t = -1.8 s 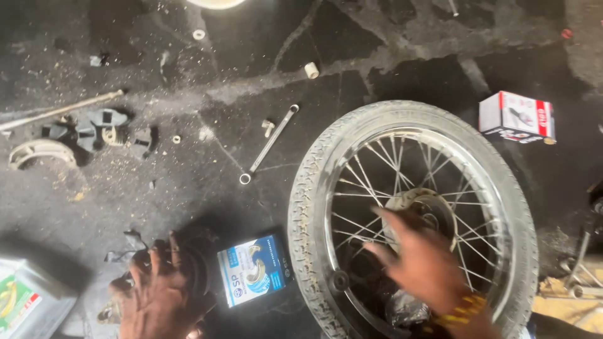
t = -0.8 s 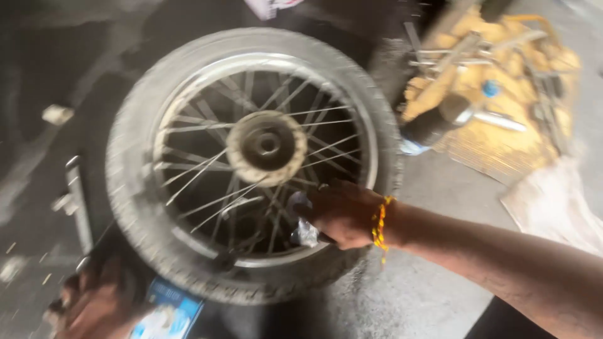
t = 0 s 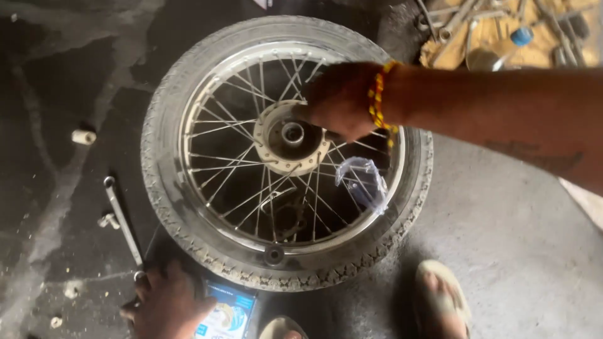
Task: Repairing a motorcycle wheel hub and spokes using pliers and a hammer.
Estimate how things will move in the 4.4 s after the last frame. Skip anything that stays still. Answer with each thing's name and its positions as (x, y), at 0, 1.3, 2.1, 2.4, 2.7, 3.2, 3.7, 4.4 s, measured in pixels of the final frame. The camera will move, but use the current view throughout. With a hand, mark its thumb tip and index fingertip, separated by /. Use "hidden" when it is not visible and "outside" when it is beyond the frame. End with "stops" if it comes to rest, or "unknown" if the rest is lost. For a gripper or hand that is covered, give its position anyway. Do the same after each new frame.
clear plastic bag: (363, 184) (363, 184) (363, 184) (363, 184) (363, 184) (363, 184) (363, 184) (342, 184)
bunch of metal gaskets: (283, 207) (271, 214) (274, 179) (280, 181) (260, 198) (280, 201) (282, 204) (261, 208)
left hand: (213, 304)/(166, 259) (261, 220)/(248, 208) (267, 174)/(270, 185) (273, 175)/(269, 194) (270, 182)/(267, 187) (276, 185)/(273, 189) (284, 190)/(280, 201) (259, 190)/(254, 200)
right hand: (345, 137)/(303, 115) (313, 227)/(295, 222) (280, 155)/(273, 145) (284, 159)/(283, 156) (311, 149)/(321, 145) (282, 186)/(287, 157) (303, 180)/(287, 178) (333, 184)/(309, 141)

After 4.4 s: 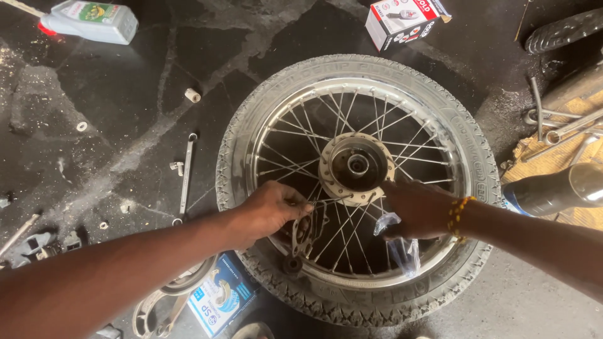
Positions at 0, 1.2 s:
clear plastic bag: (399, 245) (461, 259)
left hand: (313, 209)/(304, 216) (315, 215)/(317, 199)
right hand: (383, 237)/(377, 184) (374, 228)/(386, 227)

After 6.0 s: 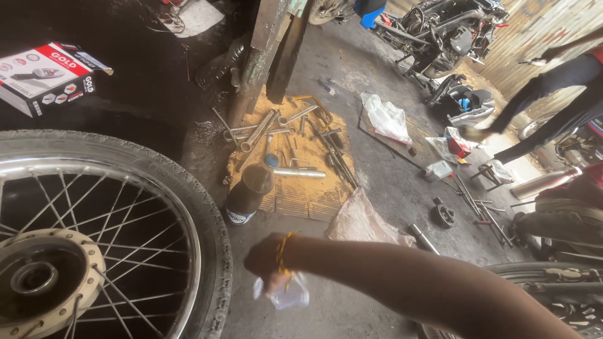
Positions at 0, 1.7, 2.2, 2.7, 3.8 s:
clear plastic bag: (285, 289) (274, 259) stops
pliers with blue and yellow handles: hidden hidden (479, 32) (392, 68) outside
right hand: (269, 292)/(268, 276) outside (464, 0)/(469, 27) (368, 50)/(371, 42) outside

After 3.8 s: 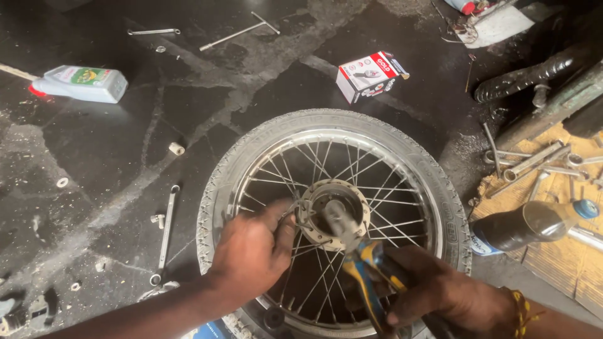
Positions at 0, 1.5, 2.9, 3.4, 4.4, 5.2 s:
bunch of metal gaskets: (300, 213) (309, 207) (289, 206) (288, 206) (278, 202) (278, 200)
pliers with blue and yellow handles: (366, 259) (359, 264) (345, 267) (344, 263) (354, 248) (355, 247)
left hand: (288, 223)/(292, 203) (311, 228)/(310, 220) (314, 238)/(309, 236) (316, 239)/(311, 239) (299, 227)/(301, 232) (299, 221)/(303, 226)
right hand: (396, 313)/(362, 278) (396, 324)/(378, 305) (358, 310)/(344, 283) (346, 295)/(345, 262) (355, 273)/(353, 278) (358, 272)/(372, 276)

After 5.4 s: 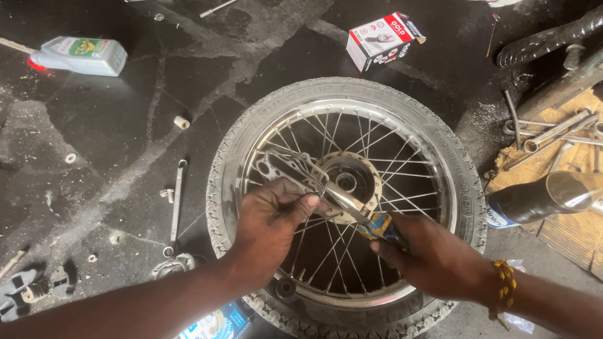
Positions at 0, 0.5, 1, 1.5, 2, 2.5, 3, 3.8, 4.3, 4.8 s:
bunch of metal gaskets: (292, 174) (295, 191) (293, 187) (290, 189) (294, 187) (289, 174) (281, 171) (289, 174) (284, 157) (281, 157)
pliers with blue and yellow handles: (374, 224) (377, 213) (376, 205) (369, 217) (374, 229) (377, 226) (376, 216) (386, 224) (383, 218) (380, 208)
left hand: (315, 199)/(318, 203) (324, 211)/(326, 218) (319, 217)/(319, 224) (316, 213)/(315, 223) (316, 208)/(317, 215) (306, 200)/(309, 207) (301, 201)/(306, 207) (305, 205)/(308, 213) (310, 194)/(309, 199) (308, 191)/(307, 197)
right hand: (375, 248)/(393, 252) (402, 240)/(394, 220) (402, 215)/(408, 209) (404, 225)/(389, 212) (385, 248)/(388, 245) (389, 250)/(399, 252) (378, 241)/(374, 198) (388, 241)/(402, 248) (383, 243)/(395, 241) (375, 229)/(376, 193)

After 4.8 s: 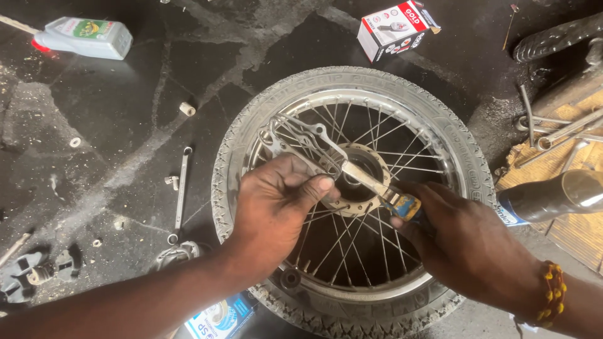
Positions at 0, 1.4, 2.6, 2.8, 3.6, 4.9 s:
bunch of metal gaskets: (301, 146) (298, 162) (297, 171) (305, 183) (314, 194) (275, 171)
pliers with blue and yellow handles: (400, 203) (386, 200) (374, 244) (368, 202) (410, 214) (405, 243)
left hand: (329, 182)/(328, 188) (332, 177)/(331, 187) (320, 204)/(321, 208) (328, 220)/(330, 223) (293, 244)/(301, 211) (287, 200)/(303, 197)
right hand: (395, 224)/(396, 187) (402, 217)/(410, 217) (388, 266)/(386, 254) (393, 221)/(402, 212) (432, 223)/(426, 217) (422, 271)/(420, 265)

